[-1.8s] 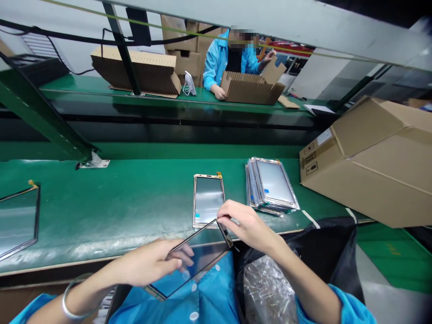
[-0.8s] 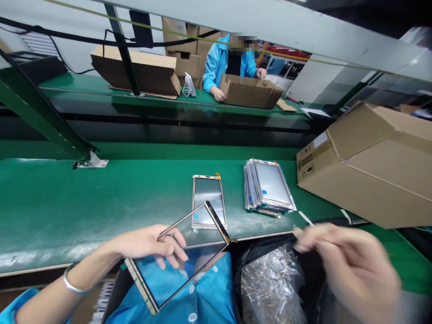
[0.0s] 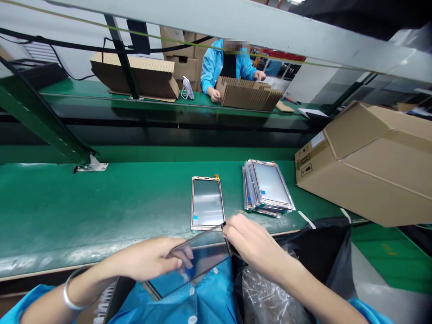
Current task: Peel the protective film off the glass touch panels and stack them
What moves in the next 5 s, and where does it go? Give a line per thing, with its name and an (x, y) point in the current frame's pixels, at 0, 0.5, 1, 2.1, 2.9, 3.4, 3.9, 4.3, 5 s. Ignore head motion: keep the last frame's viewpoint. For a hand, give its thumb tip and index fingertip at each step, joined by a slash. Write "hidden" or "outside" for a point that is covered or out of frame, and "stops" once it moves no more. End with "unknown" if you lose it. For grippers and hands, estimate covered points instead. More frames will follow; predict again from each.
glass touch panel: (189, 263) (180, 196) (192, 207) (178, 208) (174, 217) (108, 223) outside stops
left hand: (185, 264)/(193, 262) (172, 200)/(176, 190) (180, 217)/(189, 203) (174, 217)/(177, 201) (176, 232)/(178, 214) unknown
right hand: (226, 239)/(222, 246) (294, 279)/(298, 291) (227, 239)/(226, 241) (228, 236)/(228, 234) (218, 243)/(215, 250) (317, 263)/(310, 269) (228, 214)/(227, 210) (226, 206)/(223, 203) (220, 204)/(220, 203)

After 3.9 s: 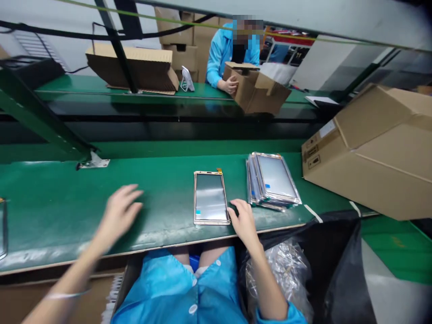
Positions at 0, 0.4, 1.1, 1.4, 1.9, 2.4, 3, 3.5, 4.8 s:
glass touch panel: (211, 197) (209, 199) (206, 199) (208, 199) (204, 245) (186, 258) (176, 276) (169, 260) (178, 208)
left hand: (151, 193)/(152, 187) (196, 205)/(197, 198) (197, 202)/(199, 200) (206, 203)/(206, 192) (193, 237)/(201, 227) (196, 248)/(206, 237) (193, 263)/(205, 253) (182, 236)/(189, 233) (167, 202)/(175, 186)
right hand: (231, 210)/(229, 205) (229, 201)/(225, 198) (223, 199)/(222, 198) (221, 204)/(223, 202) (242, 197)/(235, 214) (224, 220)/(220, 221) (215, 231)/(213, 235) unknown

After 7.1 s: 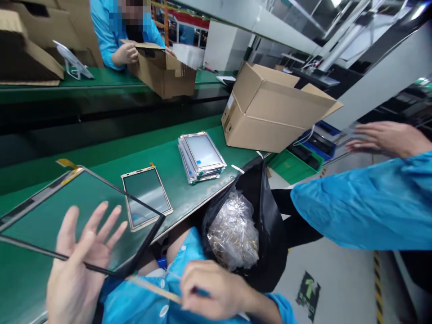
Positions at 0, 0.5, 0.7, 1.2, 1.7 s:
glass touch panel: (84, 221) outside outside hidden hidden
left hand: (97, 227)/(75, 207) outside outside outside (118, 209)/(120, 205)

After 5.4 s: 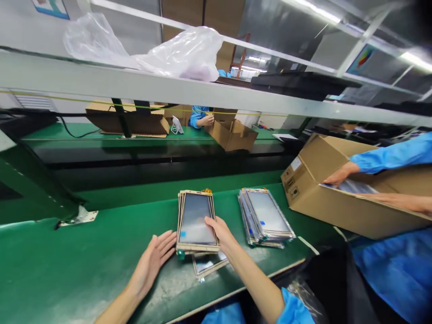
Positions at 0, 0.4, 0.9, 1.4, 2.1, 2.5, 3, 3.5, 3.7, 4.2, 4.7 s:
stack of touch panels: (197, 221) (202, 234) stops
glass touch panel: (269, 212) (269, 212) (269, 212) (264, 216) (267, 216) (235, 221) (220, 244) (214, 246) (213, 247) (214, 241) (217, 267)
left hand: (161, 233)/(171, 232) (210, 227)/(213, 224) (256, 216)/(254, 208) (257, 225)/(255, 210) (257, 203)/(263, 205) (229, 218)/(232, 210) (210, 236)/(216, 227) (205, 236)/(210, 230) (204, 235)/(208, 232) (205, 237)/(213, 229) (211, 271)/(211, 259)
right hand: (203, 217)/(203, 219) (223, 226)/(222, 219) (252, 203)/(255, 207) (247, 202)/(249, 199) (254, 194)/(256, 200) (249, 252)/(239, 246) (238, 290)/(226, 284) (236, 302)/(222, 293) (234, 301)/(220, 292) (229, 285)/(218, 284) (325, 203)/(327, 220)

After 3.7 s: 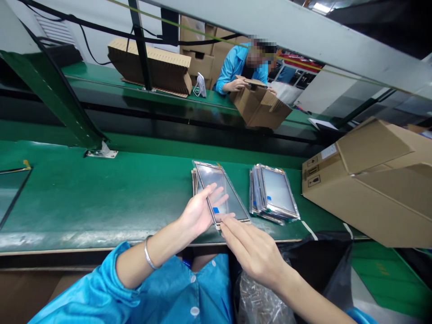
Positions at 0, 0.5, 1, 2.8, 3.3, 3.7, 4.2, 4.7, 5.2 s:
glass touch panel: (221, 193) (223, 190) (222, 212) (225, 227) (234, 241) (211, 243) (207, 256) (205, 262) (196, 248)
left hand: (212, 187)/(217, 185) (213, 188)/(221, 184) (213, 215)/(214, 209) (208, 213)/(205, 199) (209, 238)/(217, 226) (201, 239)/(211, 228) (195, 256)/(209, 246) (199, 257)/(210, 250) (191, 234)/(203, 231)
right hand: (231, 239)/(219, 230) (229, 228)/(219, 225) (359, 186)/(352, 203) unknown

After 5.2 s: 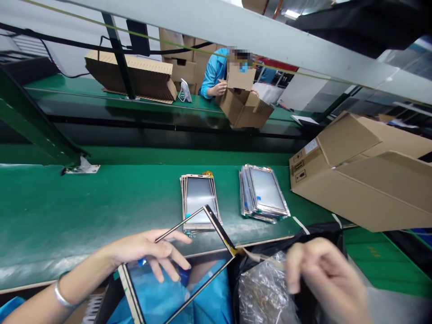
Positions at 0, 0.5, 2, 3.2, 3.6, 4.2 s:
glass touch panel: (177, 268) (195, 269) (185, 212) (194, 237) (176, 213) (164, 203)
left hand: (176, 250)/(191, 244) (182, 273)/(198, 270) (178, 217)/(180, 201) (170, 229)/(191, 220) (168, 224)/(170, 205) (160, 213)/(158, 198)
right hand: (299, 255)/(303, 264) (228, 247)/(229, 252) (289, 282)/(294, 294) (260, 161)/(260, 169) (216, 249)/(215, 249) (248, 281)/(247, 288)

